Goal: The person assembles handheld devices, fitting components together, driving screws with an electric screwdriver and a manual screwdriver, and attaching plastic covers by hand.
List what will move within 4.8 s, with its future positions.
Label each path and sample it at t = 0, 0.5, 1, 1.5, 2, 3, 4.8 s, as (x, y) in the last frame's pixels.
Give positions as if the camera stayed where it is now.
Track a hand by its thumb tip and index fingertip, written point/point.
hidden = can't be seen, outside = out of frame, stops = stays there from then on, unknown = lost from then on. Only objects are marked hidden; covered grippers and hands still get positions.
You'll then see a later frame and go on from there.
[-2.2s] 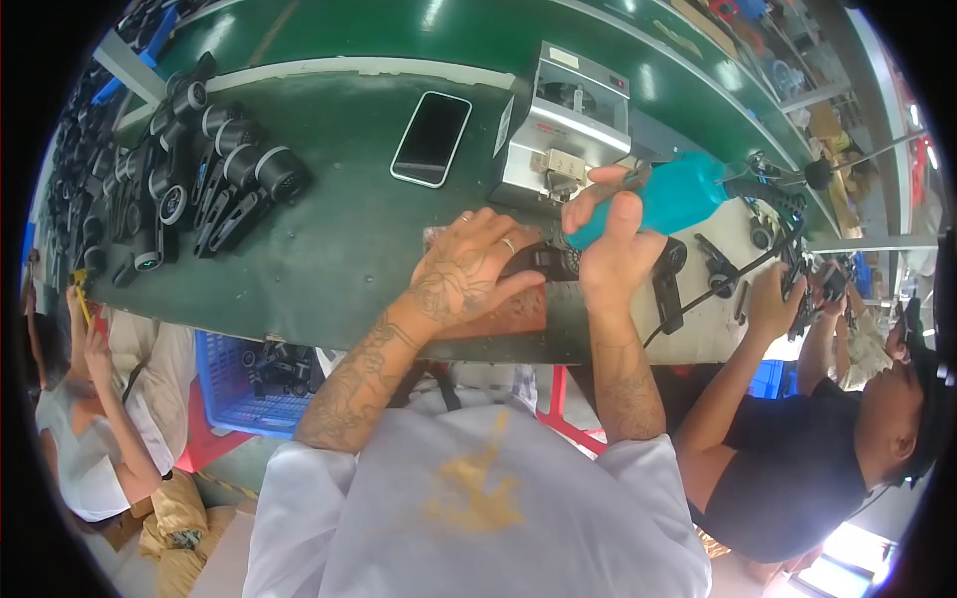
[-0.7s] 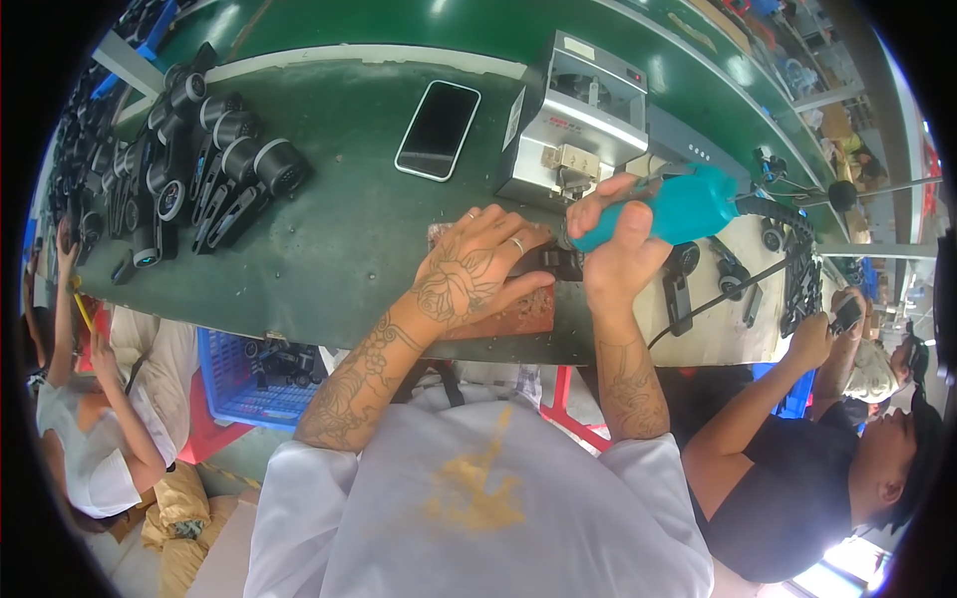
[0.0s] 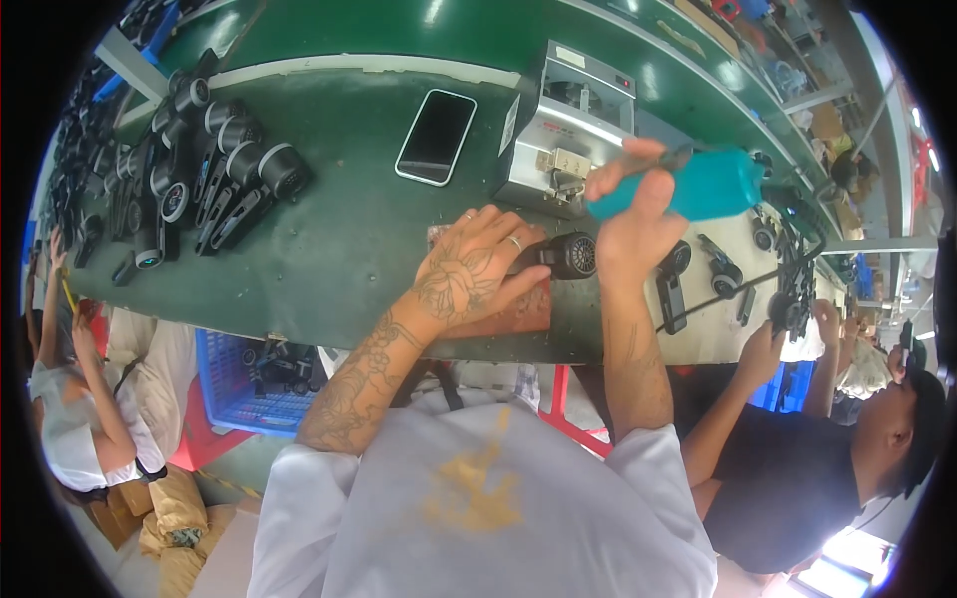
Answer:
teal electric screwdriver: (685, 188) (654, 156) (667, 236) (648, 229) (699, 331) (666, 393) (675, 272)
black handheld fan: (544, 257) (540, 257) (542, 256) (536, 254) (427, 226) hidden hidden
black handheld fan: (670, 283) (670, 283) (670, 283) (670, 283) (670, 283) (684, 285) (552, 299)
left hand: (539, 273)/(540, 235) (525, 262)/(538, 235) (531, 267)/(537, 238) (528, 265)/(532, 235) (403, 256)/(390, 224) (659, 300)/(646, 263) (543, 294)/(536, 274)
right hand: (648, 161)/(621, 146) (627, 142)/(601, 141) (645, 236)/(603, 207) (613, 231)/(586, 224) (724, 345)/(670, 296) (631, 407)/(626, 360) (663, 290)/(611, 226)

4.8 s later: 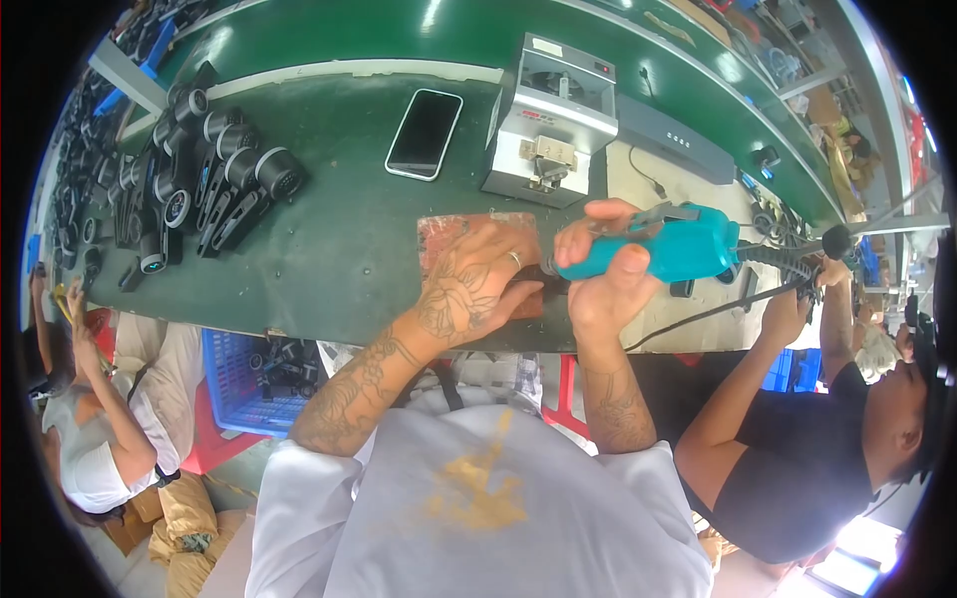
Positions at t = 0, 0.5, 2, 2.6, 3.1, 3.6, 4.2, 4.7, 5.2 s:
teal electric screwdriver: (658, 247) (660, 145) (622, 168) (628, 135) (642, 211) (626, 217) (652, 346) (649, 367) (674, 354)
black handheld fan: (532, 278) (532, 265) (517, 249) (522, 246) (525, 247) (519, 245) hidden hidden hidden
black handheld fan: hidden (686, 250) (686, 250) (686, 250) (686, 250) (686, 250) (686, 250) (701, 251) (650, 246)
left hand: (534, 281)/(526, 261) (530, 279)/(533, 243) (525, 265)/(524, 229) (518, 257)/(523, 229) (520, 259)/(527, 228) (515, 257)/(518, 225) (201, 186)/(184, 175) (696, 265)/(672, 235) (630, 255)/(627, 236)
right hand: (643, 262)/(594, 207) (633, 129)/(605, 110) (600, 159)/(572, 162) (606, 123)/(581, 125) (622, 209)/(584, 192) (594, 214)/(570, 210) (635, 351)/(599, 314) (628, 392)/(603, 341) (645, 363)/(639, 328)

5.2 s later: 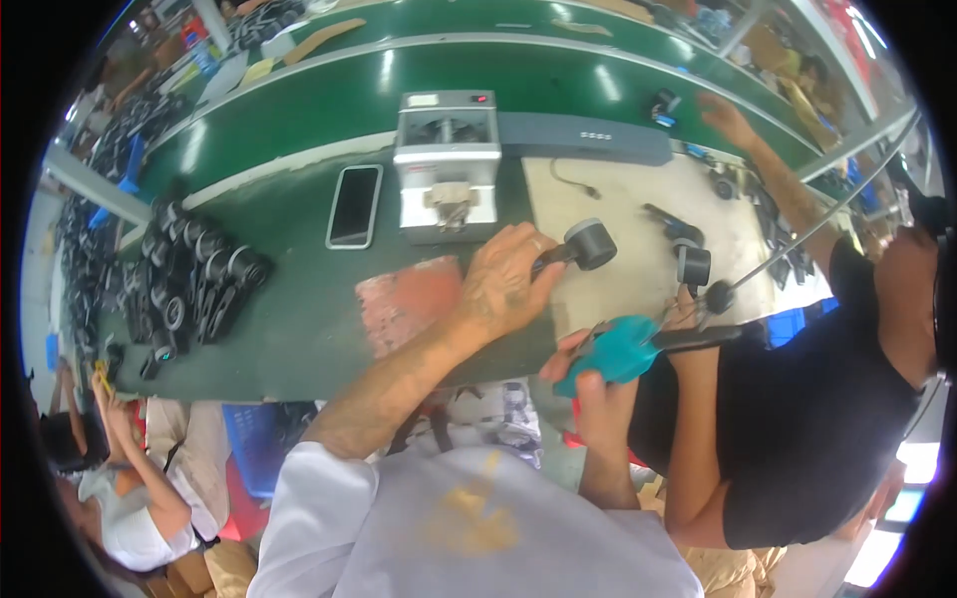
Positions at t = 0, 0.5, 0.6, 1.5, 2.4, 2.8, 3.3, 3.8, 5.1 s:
teal electric screwdriver: (613, 354) (520, 163) (490, 146) (505, 201) (492, 155) (516, 212) (515, 230) (502, 224) (606, 395)
black handheld fan: (565, 253) (451, 296) (445, 291) (441, 292) (438, 288) (442, 284) (444, 287) (425, 287) hidden
black handheld fan: hidden (542, 261) (542, 261) (542, 261) (542, 261) (542, 261) (542, 261) (542, 261) (632, 247)
left hand: (558, 267)/(551, 249) (454, 307)/(452, 274) (456, 307)/(452, 271) (456, 304)/(450, 267) (444, 293)/(450, 265) (445, 292)/(446, 266) (448, 298)/(448, 269) (441, 299)/(439, 268) (627, 259)/(607, 235)
right hand: (576, 370)/(572, 337) (479, 166)/(472, 154) (453, 149)/(453, 147) (467, 206)/(461, 206) (457, 151)/(454, 155) (481, 206)/(469, 203) (476, 231)/(469, 232) (476, 231)/(464, 232) (564, 418)/(558, 378)

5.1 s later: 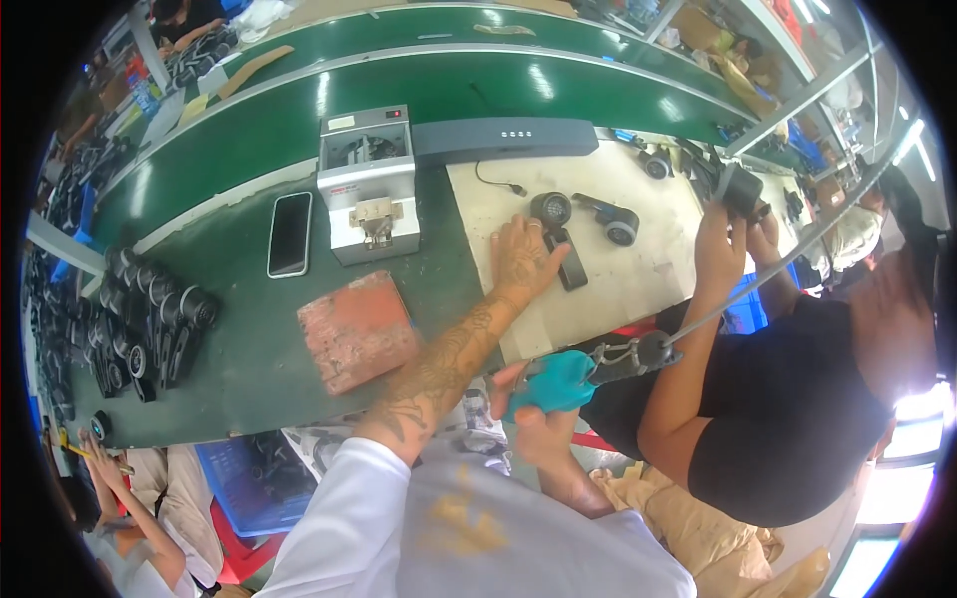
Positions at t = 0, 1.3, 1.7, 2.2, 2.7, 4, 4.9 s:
teal electric screwdriver: (550, 386) (466, 290) (429, 218) stops
black handheld fan: (559, 238) (372, 314) (377, 335) (378, 339) (381, 342) (370, 346) (339, 355)
black plastic handle cover: hidden hidden (402, 367) (403, 365) (414, 372) (396, 369) (371, 387)
left hand: (563, 251)/(541, 230) (380, 333)/(370, 315) (376, 348)/(396, 328) (359, 347)/(390, 324) (358, 346)/(394, 329) (344, 350)/(386, 328) (343, 362)/(363, 333)
right hand: (510, 414)/(501, 376) (466, 294)/(444, 264) (463, 318)/(490, 279) (397, 376)/(392, 329) (409, 381)/(405, 319) (391, 378)/(391, 338) (388, 424)/(412, 373)

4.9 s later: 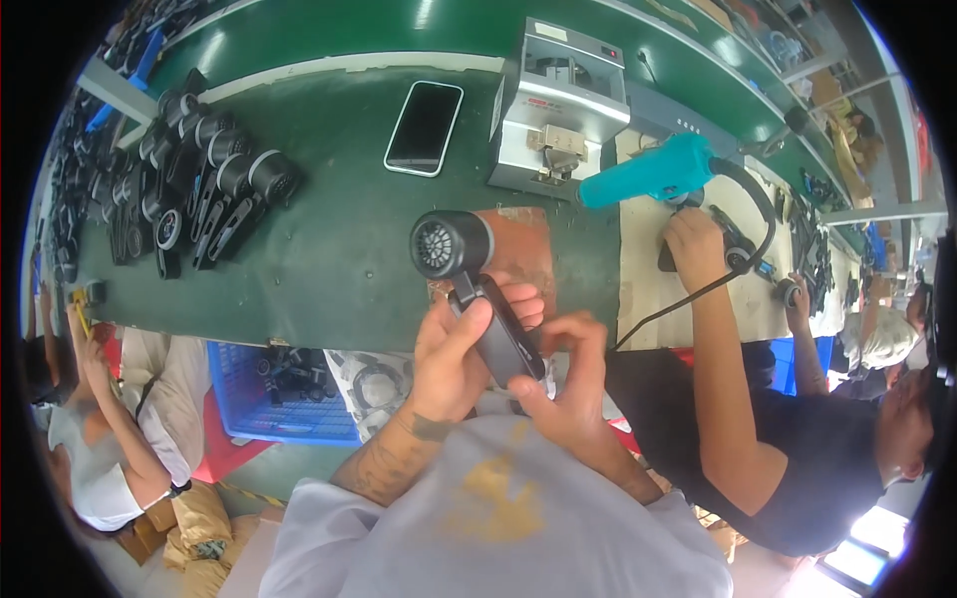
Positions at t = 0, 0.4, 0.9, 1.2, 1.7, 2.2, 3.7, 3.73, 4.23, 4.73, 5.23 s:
teal electric screwdriver: (649, 173) (649, 173) (649, 173) (649, 173) (648, 172) (666, 202) (650, 181) stops
black handheld fan: (471, 290) (455, 290) (477, 281) (466, 278) (467, 302) (471, 304) (478, 307) (479, 309) (482, 327) (491, 332) (479, 313)
black plastic handle cover: (499, 338) (487, 341) (490, 332) (472, 343) (480, 370) (486, 372) (519, 366) (520, 367) (518, 374) (527, 364) (557, 369)
left hand: (484, 303)/(503, 272) (460, 302)/(483, 269) (491, 295)/(502, 266) (454, 296)/(495, 268) (436, 340)/(492, 296) (447, 336)/(501, 295) (457, 309)/(494, 280) (455, 310)/(492, 280) (476, 337)/(504, 294) (477, 348)/(510, 308) (457, 319)/(493, 282)
right hand: (503, 383)/(548, 335) (478, 384)/(505, 375) (568, 375)/(551, 323) (606, 271)/(617, 240) (598, 181)/(642, 157) (629, 203)/(655, 175) (493, 379)/(531, 332) (493, 380)/(530, 333) (494, 393)/(535, 339) (499, 390)/(548, 332) (520, 387)/(547, 321)

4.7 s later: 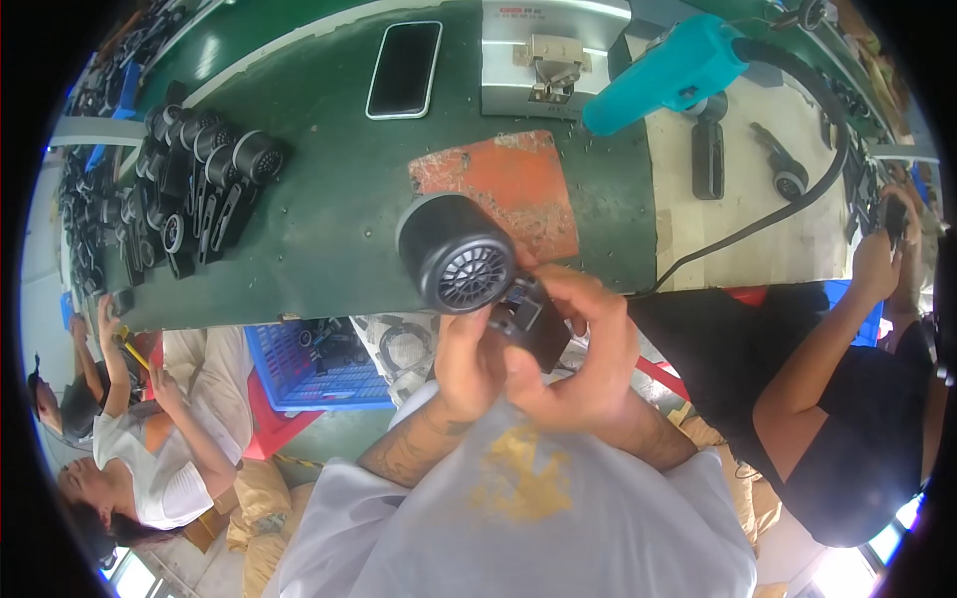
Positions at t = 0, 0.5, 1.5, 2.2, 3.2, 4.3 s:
black handheld fan: (490, 287) (474, 265) (472, 266) (482, 262) stops
black plastic handle cover: (534, 324) (575, 326) (585, 239) (613, 271) hidden hidden
small clear-handled manual screwdriver: hidden hidden hidden (610, 216) (604, 283) (583, 294)
left hand: (473, 308)/(517, 255) (445, 276)/(490, 227) (463, 269)/(500, 249) (478, 261)/(518, 245) (488, 263)/(521, 244) (488, 262)/(521, 243)
right hand: (503, 356)/(557, 283) (532, 350)/(559, 268) (597, 238)/(600, 195) (596, 254)/(612, 240) (608, 291)/(626, 263) (585, 305)/(606, 278)

